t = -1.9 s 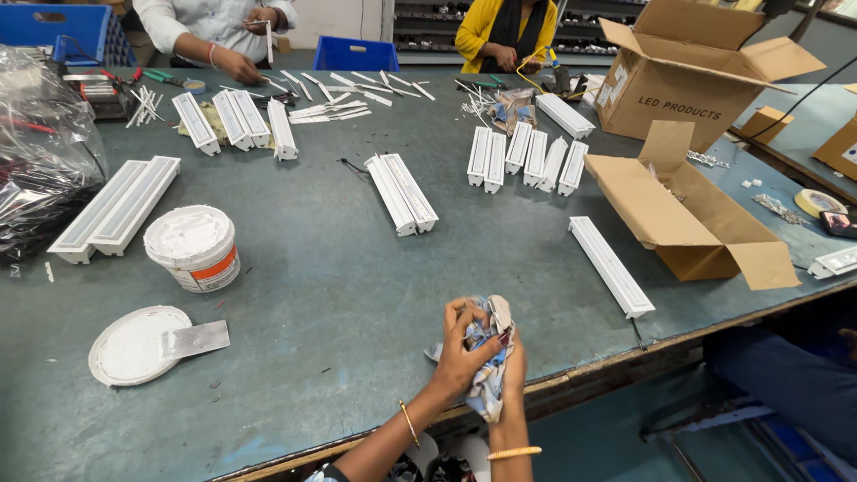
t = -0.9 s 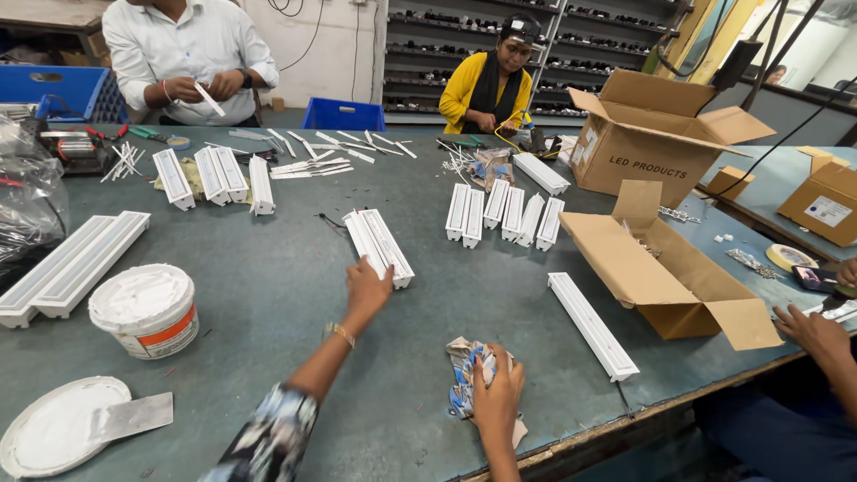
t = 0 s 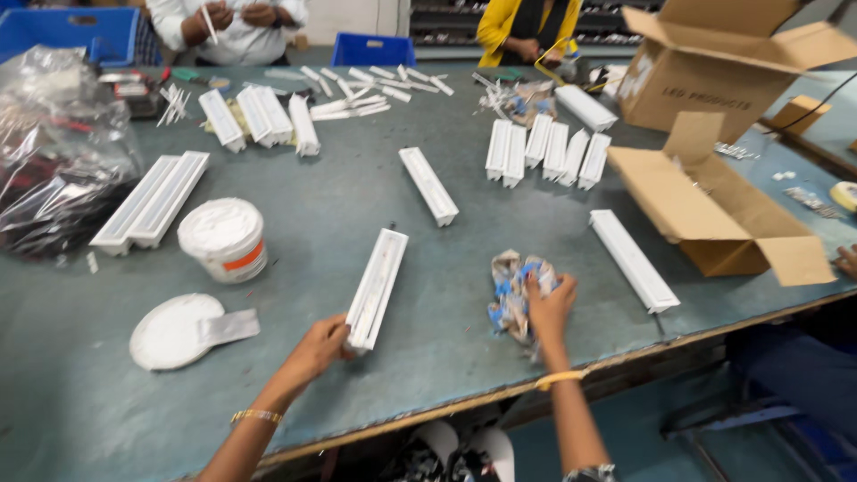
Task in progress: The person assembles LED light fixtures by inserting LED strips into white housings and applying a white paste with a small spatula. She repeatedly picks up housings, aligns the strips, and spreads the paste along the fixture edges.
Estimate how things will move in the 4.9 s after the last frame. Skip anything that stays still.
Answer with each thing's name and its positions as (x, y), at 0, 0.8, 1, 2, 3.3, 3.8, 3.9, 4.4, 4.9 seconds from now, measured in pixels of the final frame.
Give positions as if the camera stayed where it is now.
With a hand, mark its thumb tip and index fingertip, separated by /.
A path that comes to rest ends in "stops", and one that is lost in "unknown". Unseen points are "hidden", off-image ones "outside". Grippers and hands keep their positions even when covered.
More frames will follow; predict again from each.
blue and beige checked cloth: (517, 295) (532, 246) stops
white light fixture housing: (376, 289) (349, 351) (353, 339) (371, 323) (393, 329) (393, 329) (390, 328) (359, 337) (359, 345)
wired pair of LED strips: (378, 289) (365, 362) (368, 355) (379, 339) (396, 342) (400, 340) (396, 339) (373, 345) (370, 346)
left hand: (361, 317)/(375, 313) (292, 392)/(306, 384) (297, 385)/(311, 378) (315, 364)/(327, 357) (329, 354)/(339, 352) (324, 377)/(329, 353) (321, 375)/(327, 354) (308, 375)/(311, 363) (302, 335)/(306, 334)
right hand: (525, 269)/(562, 263) (358, 410)/(362, 382) (352, 418)/(356, 393) (367, 404)/(373, 377) (457, 328)/(446, 293) (462, 339)/(453, 303) (451, 331)/(444, 299) (417, 324)/(413, 319) (443, 338)/(440, 327)

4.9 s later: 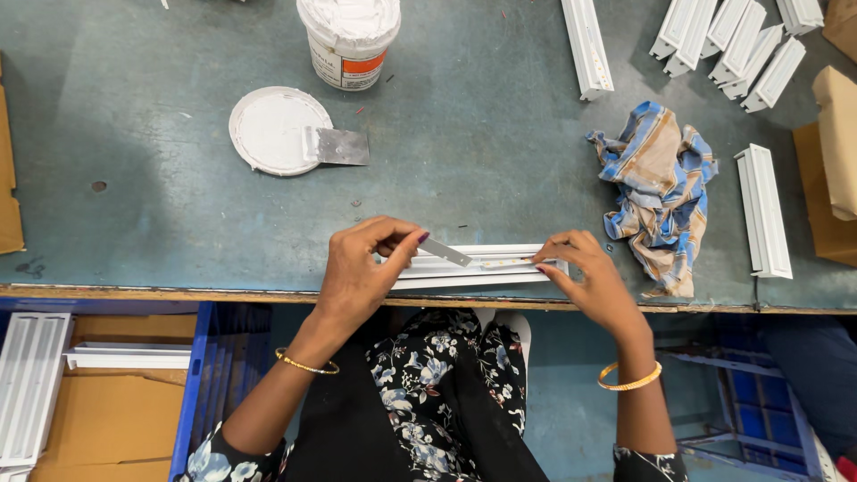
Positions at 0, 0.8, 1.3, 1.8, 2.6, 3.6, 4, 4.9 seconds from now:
white light fixture housing: (475, 266) (469, 270) (455, 284) (449, 298) (429, 323) (427, 323) (423, 322) (406, 308)
wired pair of LED strips: (473, 261) (473, 267) (456, 278) (452, 289) (440, 294) (423, 309) (420, 303) (424, 271)
left hand: (419, 237)/(419, 233) (494, 298)/(498, 240) (479, 292)/(490, 260) (481, 304)/(491, 275) (478, 319)/(511, 271) (468, 336)/(496, 298) (456, 343)/(487, 299) (462, 311)/(483, 265)
right hand: (540, 271)/(538, 258) (554, 272)/(550, 258) (543, 288)/(529, 275) (533, 299)/(537, 288) (541, 301)/(528, 286) (523, 296)/(526, 282) (514, 295)/(518, 288) (509, 308)/(535, 250)

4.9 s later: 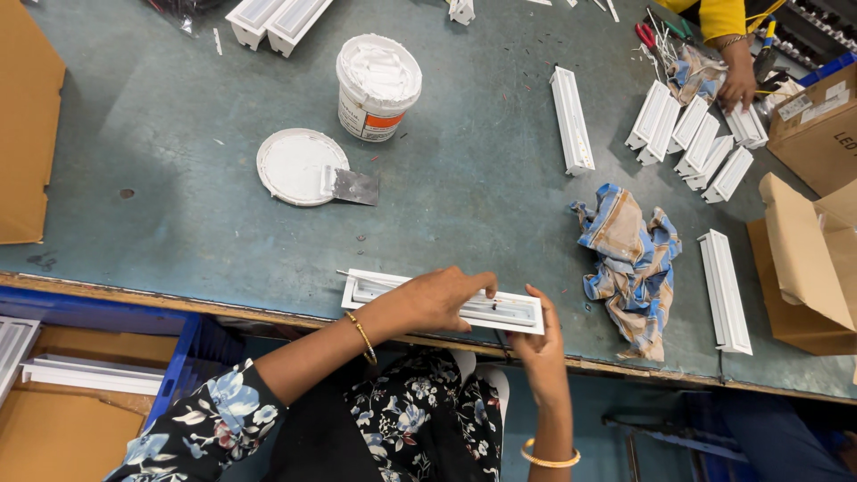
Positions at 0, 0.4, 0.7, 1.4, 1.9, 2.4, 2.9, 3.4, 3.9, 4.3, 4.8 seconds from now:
wired pair of LED strips: (439, 293) (437, 286) (436, 285) (437, 282) (433, 279) (431, 280) (441, 277) (440, 274) (431, 275) (437, 279) (442, 283)
small metal spatula: (351, 186) (351, 186) (351, 186) (351, 186) (350, 174) (389, 44) (386, 35) (398, 29) (418, 35) (418, 37) (460, 90)
left hand: (469, 330)/(489, 292) (460, 321)/(473, 288) (440, 295)/(442, 281) (443, 288)/(443, 274) (440, 287)/(440, 275) (443, 287)/(445, 275) (454, 283)/(456, 268) (456, 283)/(455, 267) (444, 283)/(447, 267) (440, 285)/(438, 273) (450, 286)/(442, 291)
right hand: (507, 333)/(531, 286) (513, 303)/(511, 295) (512, 291)/(509, 304) (489, 216)/(491, 207) (350, 182)/(364, 171) (391, 43)/(389, 25) (379, 36)/(370, 16) (398, 27)/(403, 15) (414, 29)/(410, 15) (418, 28)/(424, 10) (470, 88)/(476, 70)

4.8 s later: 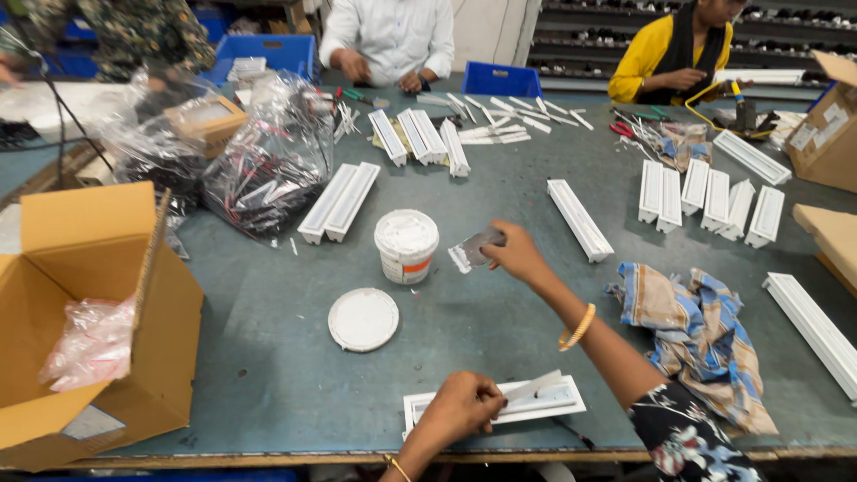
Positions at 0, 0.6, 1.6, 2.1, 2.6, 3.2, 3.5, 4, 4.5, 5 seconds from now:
wired pair of LED strips: (501, 398) (508, 403) (516, 400) (524, 395) (524, 393) (522, 396) (522, 403) (520, 409) (515, 414) (518, 418)
small metal spatula: (474, 249) (581, 383) (556, 399) (571, 382) (567, 381) (564, 384) (577, 395) (577, 400) (576, 403) (567, 414)
left hand: (507, 399)/(503, 406) (509, 406)/(521, 419) (515, 401)/(527, 416) (522, 397)/(533, 411) (522, 396)/(534, 409) (520, 400)/(531, 411) (519, 405)/(531, 418) (518, 408)/(527, 423) (513, 412)/(522, 427) (513, 420)/(527, 432)
right hand: (480, 247)/(481, 233) (604, 402)/(593, 380) (590, 450)/(559, 412) (605, 414)/(577, 388) (606, 415)/(574, 387) (601, 419)/(571, 391) (612, 429)/(584, 404) (612, 438)/(586, 408) (609, 439)/(583, 407) (601, 464)/(573, 425)

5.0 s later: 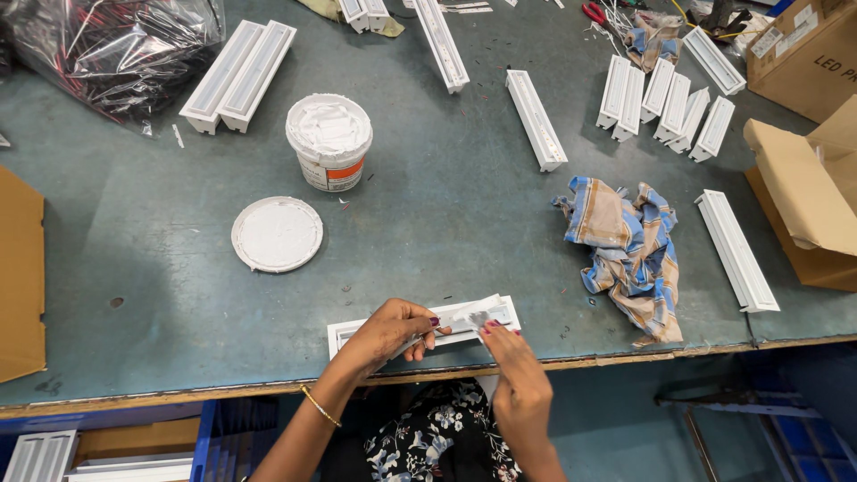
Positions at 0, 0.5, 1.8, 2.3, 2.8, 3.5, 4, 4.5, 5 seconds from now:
wired pair of LED strips: (437, 320) (442, 319) (445, 315) (448, 315) (449, 312) (451, 312) (454, 313) (448, 317) (448, 325)
small metal spatula: (482, 321) (465, 323) (471, 321) (469, 323) (488, 314) (510, 309) (519, 315) (537, 326) (438, 352)
left hand: (432, 323)/(445, 333) (438, 320)/(448, 331) (441, 315)/(452, 327) (443, 317)/(451, 324) (445, 314)/(456, 325) (445, 314)/(456, 324) (450, 313)/(460, 325) (377, 345)/(389, 323) (385, 377)/(397, 347)
right hand: (509, 362)/(488, 329) (483, 369)/(466, 332) (499, 356)/(476, 327) (500, 358)/(476, 330) (516, 350)/(494, 321) (538, 333)/(518, 312) (548, 346)/(529, 320) (544, 336)/(543, 318) (471, 393)/(450, 364)

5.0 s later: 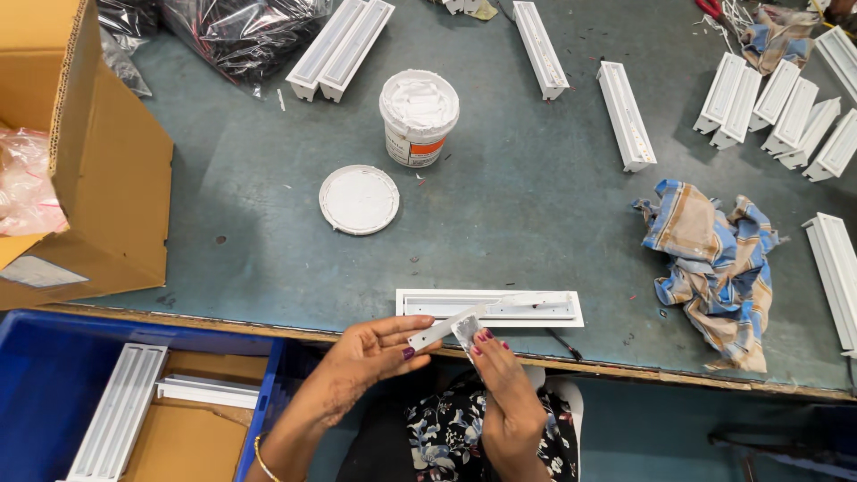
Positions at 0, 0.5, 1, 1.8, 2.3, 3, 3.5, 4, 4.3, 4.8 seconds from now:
wired pair of LED strips: (482, 309) (488, 320) (496, 337) (504, 335) (490, 329) (488, 321) (489, 316) (491, 314) (494, 312) (492, 305)
small metal spatula: (467, 333) (462, 347) (468, 361) (499, 366) (454, 121) (433, 108) (430, 102) (440, 124) (485, 119) (472, 97)
left hand: (412, 348)/(428, 322) (423, 362)/(438, 335) (423, 364)/(440, 349) (424, 370)/(445, 352) (411, 352)/(426, 340) (411, 348)/(429, 327) (416, 342)/(433, 320) (417, 340)/(435, 319) (419, 337)/(436, 323) (410, 333)/(432, 314)
right hand: (495, 381)/(478, 347) (491, 398)/(466, 363) (495, 411)/(472, 375) (533, 405)/(509, 378) (470, 124)/(461, 106) (442, 104)/(429, 95) (436, 103)/(428, 88) (449, 136)/(443, 124) (491, 113)/(483, 113) (469, 90)/(473, 75)

